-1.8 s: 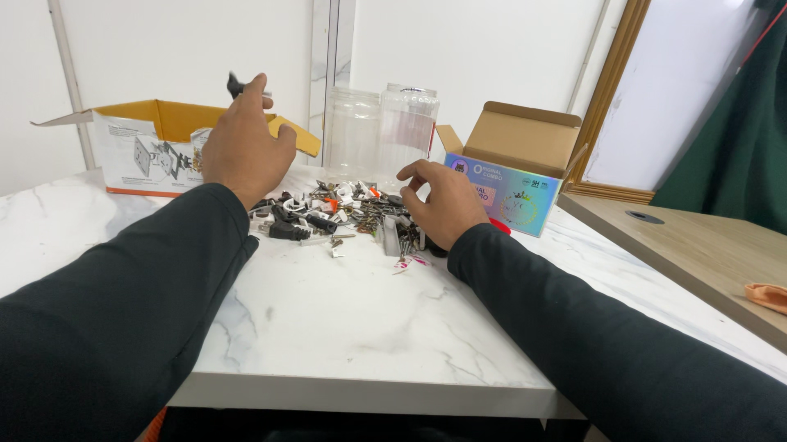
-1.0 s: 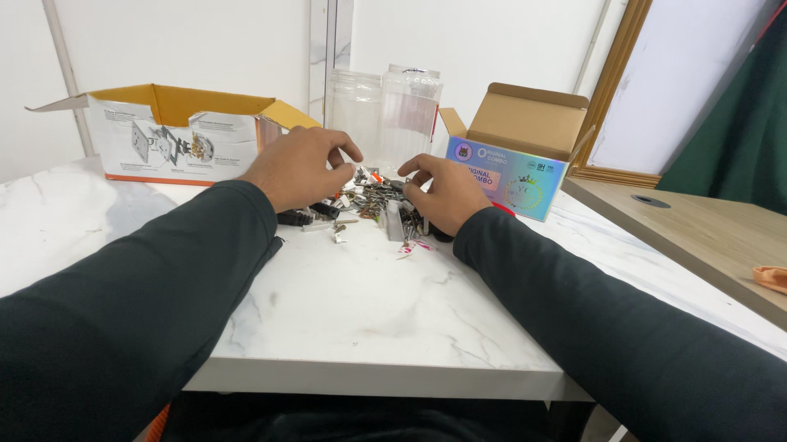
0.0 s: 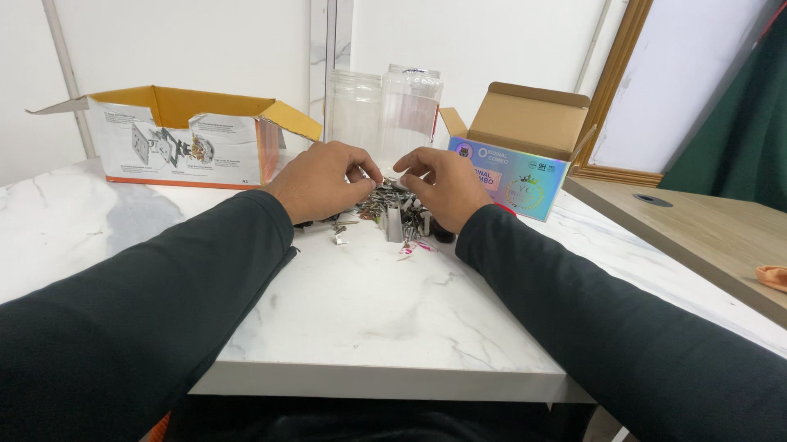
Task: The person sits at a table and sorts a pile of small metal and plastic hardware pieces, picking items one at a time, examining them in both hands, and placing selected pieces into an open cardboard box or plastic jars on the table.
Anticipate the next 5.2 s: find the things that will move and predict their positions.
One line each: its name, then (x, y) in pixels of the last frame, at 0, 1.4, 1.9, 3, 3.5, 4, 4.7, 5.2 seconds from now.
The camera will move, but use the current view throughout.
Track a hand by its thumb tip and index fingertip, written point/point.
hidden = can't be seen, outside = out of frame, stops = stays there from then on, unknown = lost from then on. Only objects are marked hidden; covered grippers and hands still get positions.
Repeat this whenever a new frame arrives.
small hardware piece: (393, 179) (283, 94) (258, 90) hidden hidden hidden hidden hidden
left hand: (366, 187)/(373, 186) (297, 100)/(296, 98) (275, 107)/(257, 80) (351, 204)/(324, 180) (336, 220)/(335, 206) (379, 211)/(380, 209) (367, 208)/(380, 208) (367, 207)/(379, 204)
right hand: (405, 180)/(401, 171) (414, 160)/(412, 155) (412, 173)/(410, 164) (369, 222)/(368, 198) (403, 202)/(390, 186) (405, 196)/(397, 182) (402, 202)/(396, 189) (398, 203)/(395, 190)

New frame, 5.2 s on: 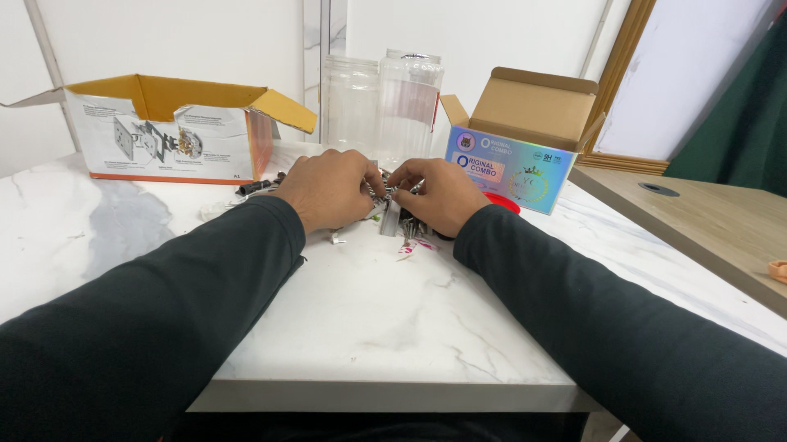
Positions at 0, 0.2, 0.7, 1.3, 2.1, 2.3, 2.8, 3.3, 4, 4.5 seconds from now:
clear round plastic jar: (350, 103) (350, 103) (350, 103) (350, 103) (350, 103) (350, 103) (350, 103) (350, 103) (350, 103) (361, 88)
small white cable clip: hidden hidden (384, 164) (384, 150) (384, 163) (366, 136) hidden hidden hidden hidden
small metal nail: hidden hidden hidden hidden hidden hidden hidden (363, 113) (397, 121) (400, 135)
left hand: (364, 201)/(376, 198) (363, 185)/(375, 185) (376, 166)/(392, 143) (378, 145)/(385, 147) (373, 158)/(379, 160) (353, 134)/(359, 133) (316, 95)/(322, 86) (355, 113)/(366, 108) (377, 114)/(384, 105) (356, 119)/(359, 78)
right hand: (396, 197)/(392, 184) (395, 195)/(392, 181) (388, 167)/(390, 166) (393, 152)/(396, 153) (392, 167)/(394, 161) (391, 168)/(394, 163) (391, 174)/(392, 165) (387, 150)/(388, 135) (407, 136)/(403, 113) (407, 152)/(404, 128)

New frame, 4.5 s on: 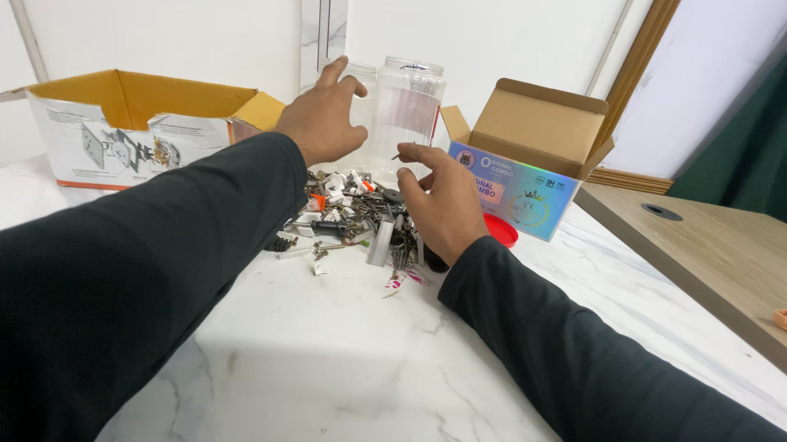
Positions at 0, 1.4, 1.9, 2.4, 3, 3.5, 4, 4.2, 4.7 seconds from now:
clear round plastic jar: (357, 108) (334, 109) (338, 116) (350, 124) (338, 122) stops
left hand: (351, 135)/(356, 92) (339, 129)/(336, 103) (327, 88)/(343, 84) (339, 110)/(352, 88) (354, 141)/(356, 135) (375, 192)/(350, 179) (359, 215)/(356, 205) (353, 214)/(356, 212) (365, 206)/(369, 202)
right hand: (403, 174)/(401, 148) (350, 138)/(357, 95) (396, 151)/(396, 131) (404, 186)/(401, 177) (400, 197)/(397, 190) (394, 208)/(390, 198) (388, 220)/(388, 209) (393, 219)/(387, 211) (387, 215)/(387, 200)

